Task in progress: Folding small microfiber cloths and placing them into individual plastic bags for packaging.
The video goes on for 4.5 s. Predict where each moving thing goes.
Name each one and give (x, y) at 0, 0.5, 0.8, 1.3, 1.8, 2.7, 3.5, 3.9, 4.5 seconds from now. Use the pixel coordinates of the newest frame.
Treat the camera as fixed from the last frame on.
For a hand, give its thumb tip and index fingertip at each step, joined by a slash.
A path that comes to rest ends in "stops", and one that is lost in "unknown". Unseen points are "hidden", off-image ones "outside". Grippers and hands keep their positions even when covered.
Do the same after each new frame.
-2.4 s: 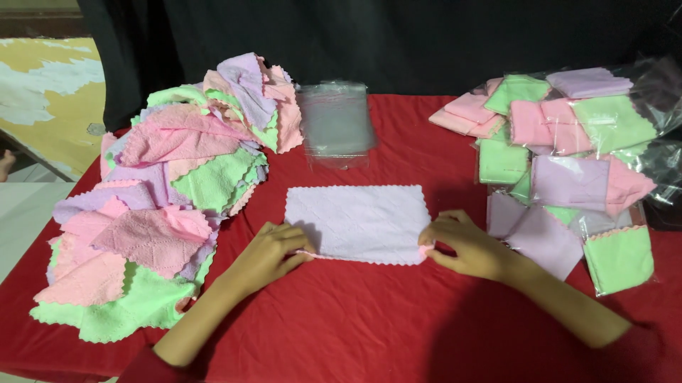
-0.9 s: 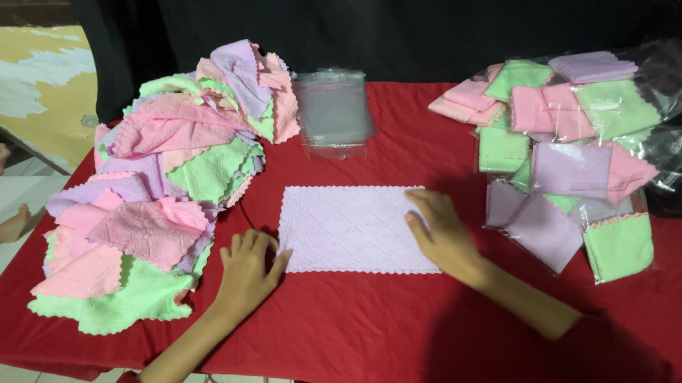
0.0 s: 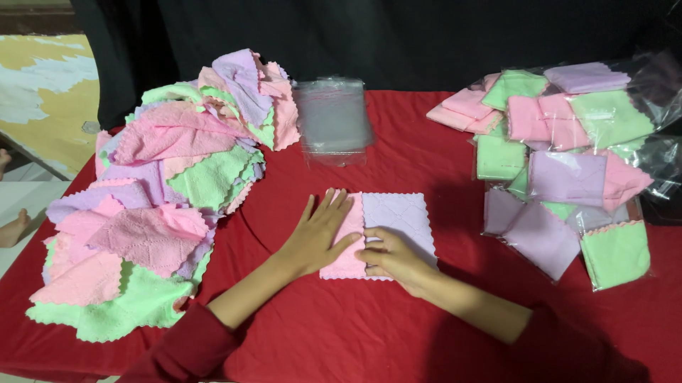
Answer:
pink and lilac microfiber cloth: (373, 234) (374, 236) (353, 228) (348, 229) (345, 236) (348, 235) (350, 244) (352, 235) (344, 235)
left hand: (360, 235)/(353, 201) (364, 250)/(359, 206) (344, 190)/(351, 207) (325, 201)/(322, 194) (346, 238)/(339, 202) (339, 276)/(336, 253) (337, 296)/(340, 260) (336, 220)/(336, 227) (335, 219)/(330, 225)
right hand: (360, 254)/(361, 233) (425, 268)/(438, 263) (360, 244)/(355, 241) (324, 258)/(320, 246) (348, 226)/(352, 197) (372, 295)/(367, 228) (369, 267)/(354, 256) (363, 220)/(358, 223) (346, 257)/(344, 216)

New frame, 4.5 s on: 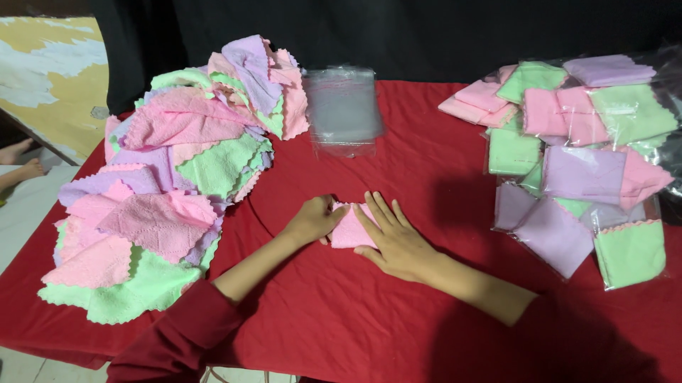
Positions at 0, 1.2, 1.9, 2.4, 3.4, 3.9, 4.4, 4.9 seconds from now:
pink and lilac microfiber cloth: (354, 227) (362, 224) (362, 224) (362, 224) (358, 214) (423, 133) (383, 182) (388, 181)
clear plastic bag: hidden (346, 115) (366, 146) (367, 177) (385, 265) (385, 250) (387, 253) (379, 245)
left hand: (345, 210)/(339, 217) (352, 159)/(350, 134) (362, 168)/(364, 169) (359, 185)/(330, 146) (379, 228)/(392, 229) (380, 234)/(385, 235) (384, 233)/(389, 230) (374, 221)/(383, 214)
right hand: (356, 249)/(354, 207) (383, 234)/(388, 197) (407, 137)/(397, 155) (385, 174)/(382, 167) (363, 227)/(363, 217) (426, 144)/(437, 85) (387, 191)/(380, 144) (393, 187)/(391, 137)

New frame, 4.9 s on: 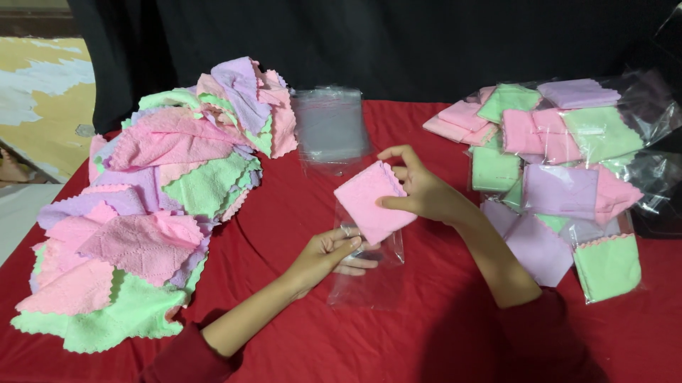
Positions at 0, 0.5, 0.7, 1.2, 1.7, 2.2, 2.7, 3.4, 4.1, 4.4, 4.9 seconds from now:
pink and lilac microfiber cloth: (374, 201) (381, 214) (380, 217) (380, 229) (379, 228) (374, 234) (370, 241) (355, 246) (352, 268) (348, 251) (354, 234)
clear plastic bag: (368, 264) (363, 269) (363, 271) (362, 279) (365, 274) (366, 270) (363, 260) (355, 237) (352, 245) (345, 225) (349, 214)
left hand: (362, 240)/(371, 232) (360, 239)/(368, 230) (360, 240)/(370, 224) (359, 238)/(374, 228) (356, 234)/(372, 221) (360, 236)/(371, 219) (358, 245)/(365, 223) (344, 220)/(352, 198) (351, 228)/(360, 204) (329, 211)/(334, 187) (343, 222)/(336, 193)
right hand: (379, 206)/(377, 158) (388, 220)/(377, 170) (376, 223)/(369, 168) (368, 230)/(353, 180) (375, 222)/(364, 178) (367, 228)/(362, 199) (364, 228)/(369, 217) (355, 229)/(362, 226) (351, 248)/(362, 250) (360, 225)/(348, 177) (353, 204)/(348, 180)

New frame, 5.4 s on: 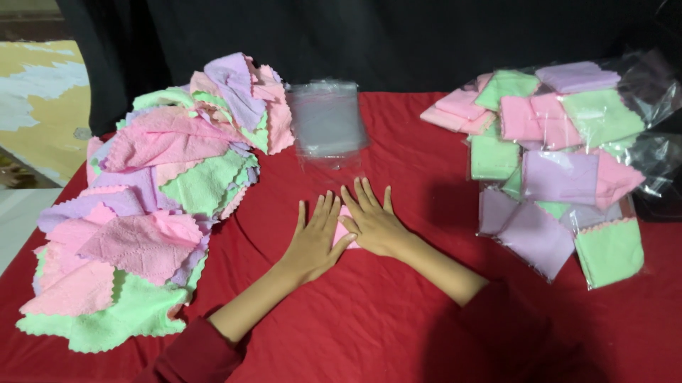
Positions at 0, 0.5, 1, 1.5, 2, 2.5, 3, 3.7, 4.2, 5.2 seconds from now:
pink and lilac microfiber cloth: (345, 228) (345, 228) (406, 187) (596, 256) (594, 263) stops
clear plastic bag: (343, 204) (353, 202) (397, 167) (585, 239) (588, 246) stops
pink and lilac microfiber cloth: (234, 88) (234, 88) (234, 88) (234, 88) (232, 84) (326, 132) (396, 245) (368, 165) (359, 243) (358, 244)
left hand: (357, 237)/(340, 201) (302, 201)/(303, 190) (314, 211)/(313, 199) (294, 196)/(293, 185) (247, 122)/(247, 122) (327, 107)/(332, 96) (407, 222)/(396, 167) (291, 178)/(287, 174) (295, 280)/(286, 279) (308, 244)/(292, 214)
right hand: (341, 218)/(343, 191) (367, 191)/(370, 170) (406, 174)/(427, 113) (595, 237)/(614, 190) (542, 230)/(558, 178) (428, 207)/(419, 166) (416, 174)/(398, 153) (446, 168)/(441, 154) (440, 272)/(439, 273) (402, 235)/(412, 204)

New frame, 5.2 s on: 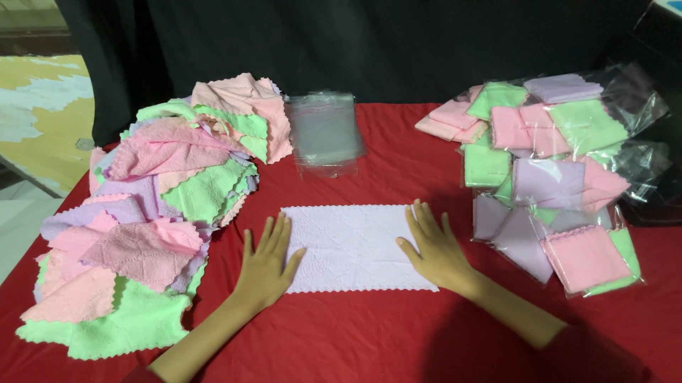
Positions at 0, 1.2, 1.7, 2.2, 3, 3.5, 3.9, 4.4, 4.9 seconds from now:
pink and lilac microfiber cloth: (355, 248) (368, 246) (369, 247) (371, 247) (346, 237) (344, 250) (345, 248) stops
left hand: (306, 250)/(291, 221) (333, 213)/(346, 201) (351, 248)/(337, 211) (358, 271)/(355, 220) (325, 219)/(324, 222) (337, 234)/(336, 211) (341, 241)/(334, 210) (353, 247)/(349, 211) (324, 272)/(334, 259)
right hand: (398, 241)/(409, 210) (340, 250)/(343, 222) (363, 260)/(366, 227) (421, 274)/(432, 270) (331, 273)/(322, 274) (338, 236)/(338, 210) (338, 261)/(350, 213) (373, 280)/(366, 226) (378, 276)/(367, 264)

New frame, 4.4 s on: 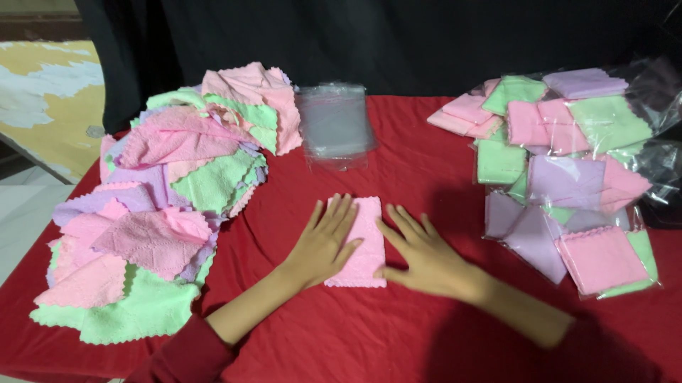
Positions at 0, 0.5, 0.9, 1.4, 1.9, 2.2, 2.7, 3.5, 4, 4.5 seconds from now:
clear plastic bag: hidden hidden hidden hidden hidden hidden hidden (336, 124) (357, 141) (324, 203)
left hand: (362, 242)/(358, 205) (332, 266)/(343, 253) (336, 267)/(335, 263) (338, 222)/(340, 230) (342, 221)/(337, 217) (343, 221)/(335, 217) (371, 251)/(365, 209) (383, 267)/(388, 226) (351, 221)/(367, 208) (312, 192)/(324, 176)
right hand: (381, 275)/(375, 220) (386, 272)/(375, 260) (376, 272)/(368, 256) (374, 222)/(371, 225) (378, 222)/(385, 219) (351, 257)/(346, 217) (356, 261)/(350, 222) (365, 141)/(379, 134) (392, 133)/(391, 133) (331, 258)/(327, 252)

